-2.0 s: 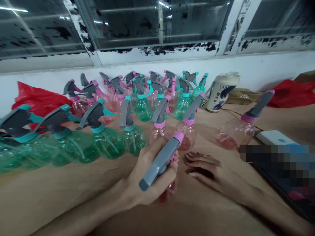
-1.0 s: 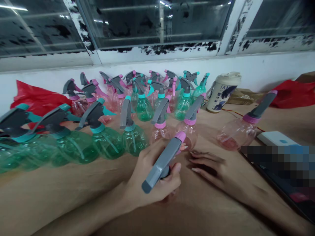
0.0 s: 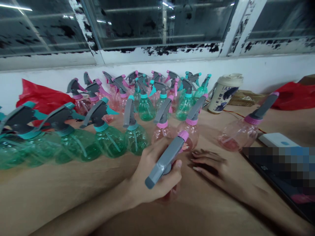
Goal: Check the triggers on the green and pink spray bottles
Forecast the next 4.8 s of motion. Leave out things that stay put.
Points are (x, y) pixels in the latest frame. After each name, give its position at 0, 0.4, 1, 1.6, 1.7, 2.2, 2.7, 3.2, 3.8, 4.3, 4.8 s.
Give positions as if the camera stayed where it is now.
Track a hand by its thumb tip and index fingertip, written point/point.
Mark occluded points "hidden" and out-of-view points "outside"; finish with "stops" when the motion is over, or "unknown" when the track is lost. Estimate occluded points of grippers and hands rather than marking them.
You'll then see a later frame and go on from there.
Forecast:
pink spray bottle with grey head: (168, 172) (168, 172) (170, 174) (174, 180) (174, 181) (186, 182) (232, 156) (221, 128) (219, 125) stops
pink spray bottle with grey head: (245, 127) (245, 127) (245, 127) (245, 127) (245, 127) (245, 127) (245, 127) (245, 127) (245, 127) (244, 124) (280, 152)
left hand: (177, 162)/(174, 166) (176, 163)/(178, 164) (179, 157)/(178, 165) (190, 162)/(192, 155) (191, 162)/(193, 151) (217, 188)/(201, 146) (193, 197)/(197, 170) (187, 198)/(193, 176) (188, 199)/(194, 176) (188, 187)/(192, 169) (195, 191)/(200, 178)
right hand: (198, 169)/(190, 162) (199, 169)/(190, 162) (204, 165)/(196, 159) (191, 204)/(186, 165) (185, 209)/(182, 165) (169, 217)/(178, 175) (224, 179)/(229, 149) (213, 145)/(226, 128) (244, 139)/(247, 128) (240, 121)/(239, 118) (277, 154)/(269, 141)

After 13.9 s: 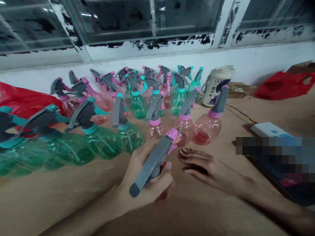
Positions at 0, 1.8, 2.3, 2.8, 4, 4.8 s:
pink spray bottle with grey head: (159, 173) (160, 173) (174, 180) (188, 186) (237, 114) (240, 121)
right hand: (190, 174)/(180, 164) (189, 174)/(179, 163) (189, 182)/(178, 160) (174, 230)/(175, 176) (230, 126)/(232, 109) (181, 190)/(174, 174)

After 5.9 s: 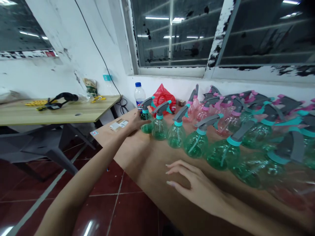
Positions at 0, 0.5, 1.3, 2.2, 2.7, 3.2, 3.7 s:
green spray bottle with grey head: (146, 117) (180, 136) outside hidden hidden hidden hidden
right hand: (173, 183)/(168, 177) (194, 197)/(187, 187) outside outside outside outside outside

